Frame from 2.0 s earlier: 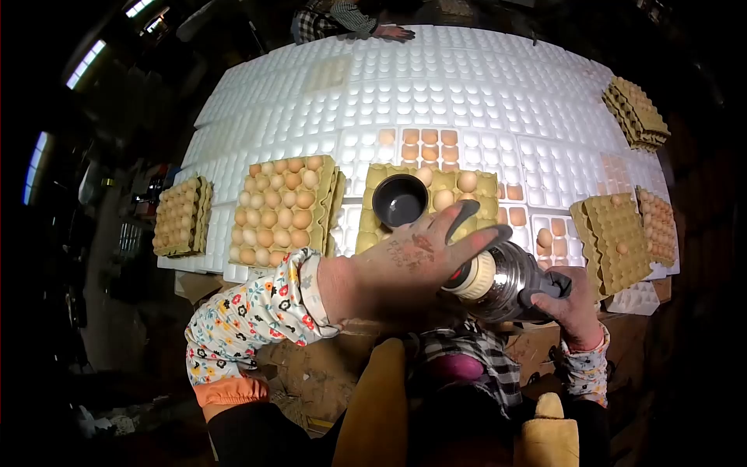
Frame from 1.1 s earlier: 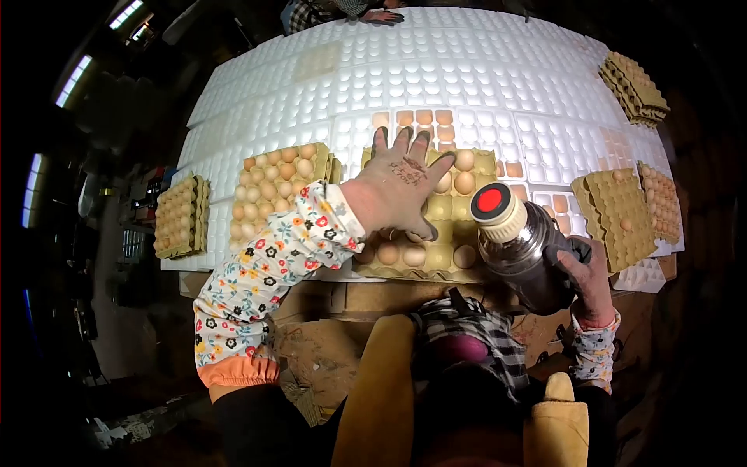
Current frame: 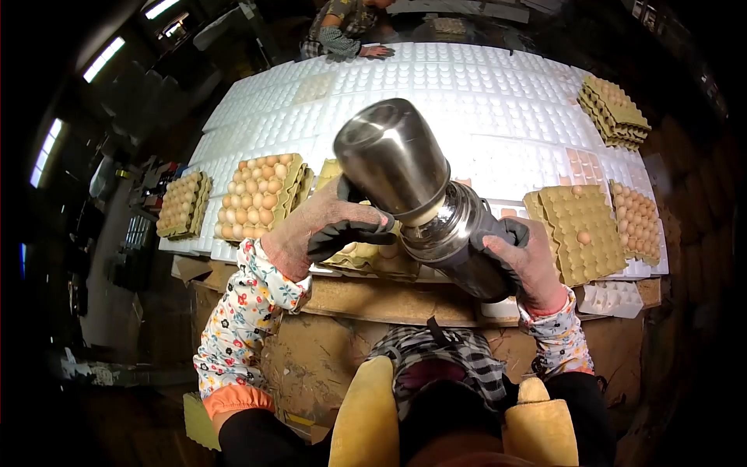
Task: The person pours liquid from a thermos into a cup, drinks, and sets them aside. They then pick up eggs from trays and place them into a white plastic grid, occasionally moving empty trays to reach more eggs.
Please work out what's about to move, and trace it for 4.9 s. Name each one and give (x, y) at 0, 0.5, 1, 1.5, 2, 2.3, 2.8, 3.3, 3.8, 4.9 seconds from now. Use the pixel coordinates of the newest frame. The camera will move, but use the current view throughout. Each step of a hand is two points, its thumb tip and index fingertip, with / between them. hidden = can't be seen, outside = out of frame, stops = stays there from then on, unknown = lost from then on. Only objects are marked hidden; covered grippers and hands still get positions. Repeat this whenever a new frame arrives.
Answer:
steel thermos: (458, 239) (455, 259) (268, 380) (285, 366) (303, 323) (296, 292) (299, 281) hidden hidden hidden
steel thermos cup: (392, 158) (385, 266) (196, 406) (275, 384) (291, 311) (290, 286) (293, 273) hidden hidden hidden
left hand: (383, 225)/(382, 183) (414, 296)/(372, 148) (224, 413)/(197, 365) (272, 396)/(266, 381) (296, 357)/(288, 356) (348, 381)/(343, 381) (345, 380)/(341, 381) (322, 386)/(313, 377) (244, 354)/(241, 351) (330, 225)/(333, 204)
right hand: (482, 238)/(487, 240) (488, 246)/(494, 242) (276, 396)/(275, 371) (295, 369)/(294, 362) (311, 324)/(312, 324) (303, 301)/(303, 299) (299, 285)/(299, 283) (319, 367)/(324, 362) (338, 345)/(344, 330) (347, 254)/(345, 232)

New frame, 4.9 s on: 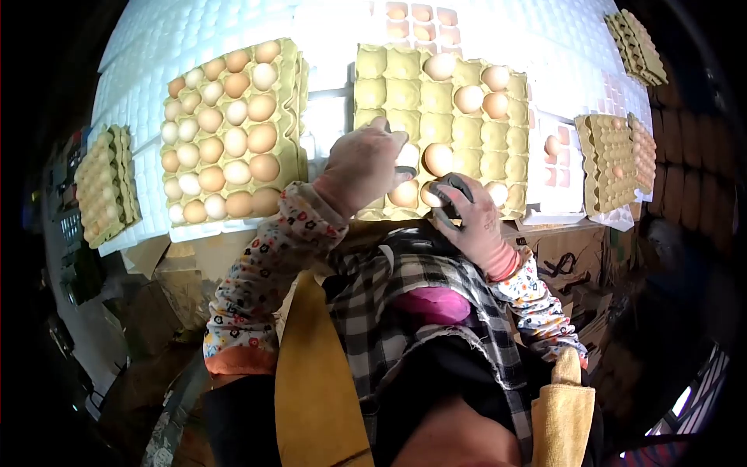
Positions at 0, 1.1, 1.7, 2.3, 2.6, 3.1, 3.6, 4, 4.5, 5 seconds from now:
bunch of three eggs: (391, 177) (404, 127) (474, 118) (477, 43) (496, 38) hidden hidden hidden hidden hidden
pale egg: (434, 194) (469, 101) (572, 109) (515, 59) (525, 55) hidden hidden hidden hidden hidden
pale egg: (469, 99) (469, 99) (469, 99) (469, 99) (469, 99) (472, 99) (423, 140) (433, 151) (496, 32) hidden
brown egg: (496, 105) (496, 105) (496, 105) (496, 105) (496, 105) (532, 112) (549, 205) (573, 151) hidden hidden
pale egg: (496, 194) (496, 194) (496, 194) (496, 194) (496, 194) (496, 194) (537, 173) (568, 122) (522, 46) hidden
left hand: (406, 171)/(404, 134) (424, 123)/(427, 109) (475, 78)/(523, 88) (505, 48)/(502, 33) (523, 30)/(515, 21) (479, 107)/(482, 77) (451, 100)/(447, 108) (461, 98)/(438, 91) (512, 35)/(505, 24) (461, 99)/(441, 64)
right hand: (440, 214)/(439, 185) (474, 116)/(470, 85) (565, 118)/(559, 108) (519, 64)/(517, 55) (541, 83)/(535, 73) (543, 115)/(532, 100) (559, 181)/(531, 171) (576, 132)/(558, 111) (524, 42)/(523, 37) (505, 86)/(511, 55)

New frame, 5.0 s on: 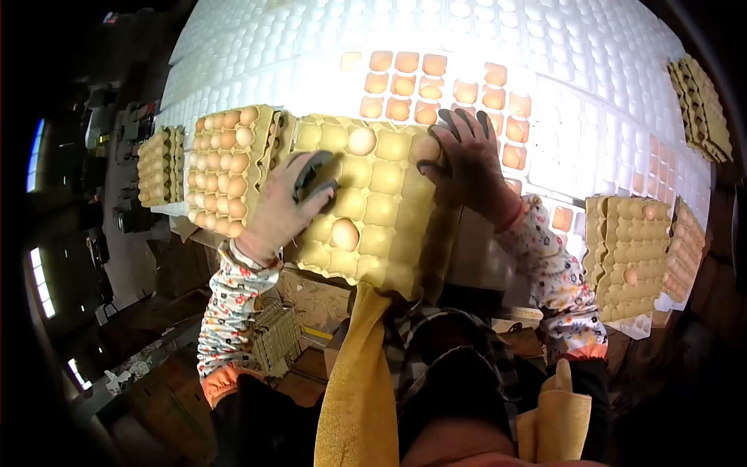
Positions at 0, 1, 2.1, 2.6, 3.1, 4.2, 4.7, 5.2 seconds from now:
yellow cardboard egg tray: (371, 201) (371, 201) (385, 202) (351, 18) (342, 29) stops
pale egg: (362, 141) (370, 138) (285, 9) (285, 9) (285, 9) (285, 9) hidden hidden
light brown egg: (427, 148) (428, 141) (299, 12) (299, 12) (299, 12) (299, 12) hidden hidden
brown egg: (344, 235) (376, 150) (272, 24) (272, 24) (272, 24) (272, 24) hidden hidden
handful of brown eggs: hidden hidden hidden hidden (438, 143) (416, 141) (582, 216) (578, 151)
handful of brown eggs: hidden hidden hidden hidden (348, 124) (367, 161) (469, 156) (571, 110)
left hand: (332, 191)/(324, 154) (354, 170)/(343, 109) (307, 193)/(303, 170) (280, 42)/(288, 37) (369, 118)/(376, 89) (377, 180)/(386, 155) (465, 166)/(470, 133) (584, 113)/(577, 93)
right hand: (426, 165)/(437, 125) (459, 129)/(412, 112) (445, 225)/(465, 212) (471, 108)/(483, 92) (435, 153)/(439, 126) (410, 156)/(426, 136) (607, 213)/(574, 215) (583, 136)/(574, 131)

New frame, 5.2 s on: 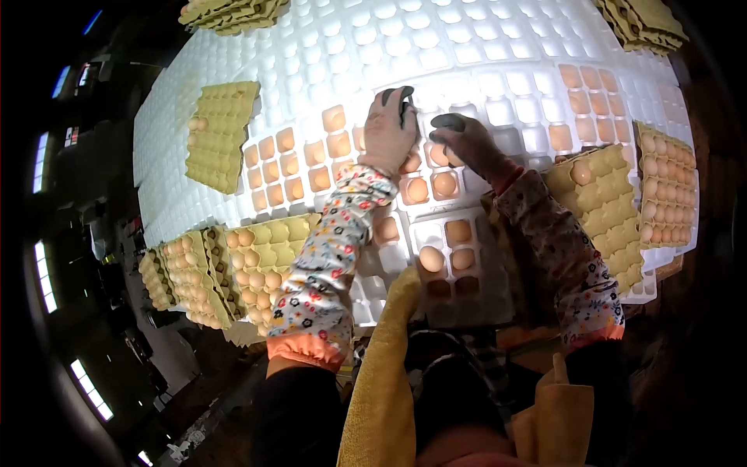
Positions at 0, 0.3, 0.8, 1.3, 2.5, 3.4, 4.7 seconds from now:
handful of brown eggs: (446, 149) (413, 155) hidden hidden hidden hidden hidden
bunch of three eggs: hidden hidden (235, 253) (227, 259) (342, 138) (340, 109) hidden
handful of brown eggs: hidden hidden (237, 249) (239, 264) (442, 135) (382, 84) hidden
left hand: (419, 110)/(406, 90) (410, 241)/(407, 212) (231, 239)/(225, 229) (228, 265)/(232, 254) (331, 132)/(354, 120) (363, 111)/(353, 102) (251, 305)/(240, 288)
right hand: (437, 134)/(434, 129) (424, 137)/(421, 115) (238, 256)/(234, 235) (240, 271)/(235, 250) (437, 128)/(440, 129) (370, 88)/(380, 69) (296, 298)/(287, 270)

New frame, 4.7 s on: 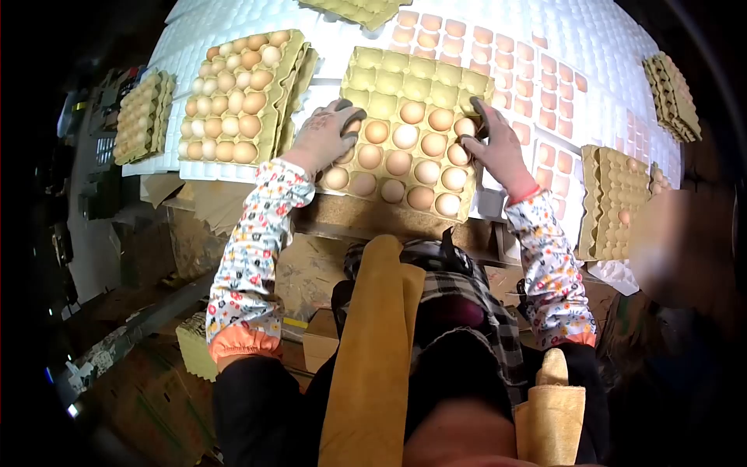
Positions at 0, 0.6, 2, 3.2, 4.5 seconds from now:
handful of brown eggs: (465, 128) (440, 118) (550, 186) hidden hidden
handful of eggs: (350, 128) (372, 131) (420, 122) (343, 154) (287, 136)
left hand: (353, 134)/(353, 105) (377, 142)/(372, 123) (416, 133)/(408, 104) (344, 162)/(350, 135) (289, 147)/(283, 125)
right hand: (467, 134)/(474, 104) (442, 123)/(447, 103) (549, 191)/(551, 178) (442, 171)/(444, 142) (364, 195)/(364, 169)

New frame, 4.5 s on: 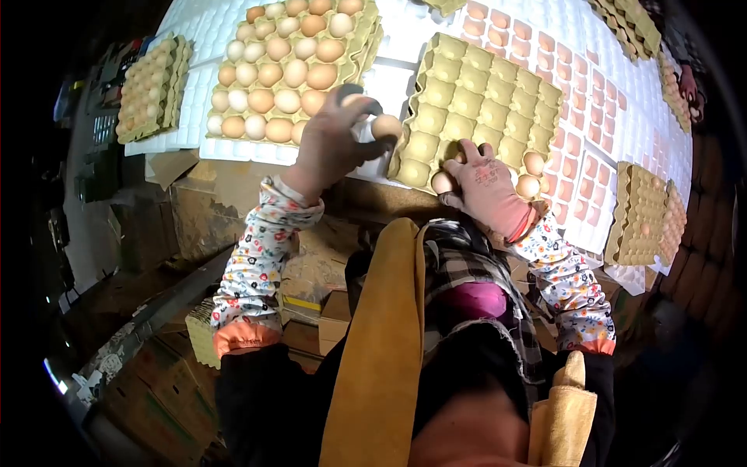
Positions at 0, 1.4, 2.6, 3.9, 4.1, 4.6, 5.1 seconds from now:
handful of eggs: (379, 124) (409, 44) hidden hidden hidden hidden hidden
pair of pale eggs: hidden (529, 193) (571, 230) hidden hidden hidden hidden
pair of eggs: hidden (488, 194) (504, 193) (612, 182) hidden hidden hidden
light brown egg: (533, 162) (533, 162) (533, 162) (533, 162) (533, 162) (544, 167) outside
left hand: (380, 137)/(376, 110) (430, 14)/outside (505, 202)/(517, 184) (618, 209)/(628, 190) (605, 218)/(617, 195) (530, 178)/(544, 155) outside
right hand: (450, 196)/(451, 169) (626, 185)/(615, 170) (585, 212)/(564, 210) (605, 247)/(614, 235) (604, 238)/(608, 223) (591, 235)/(596, 219) (524, 190)/(544, 167)

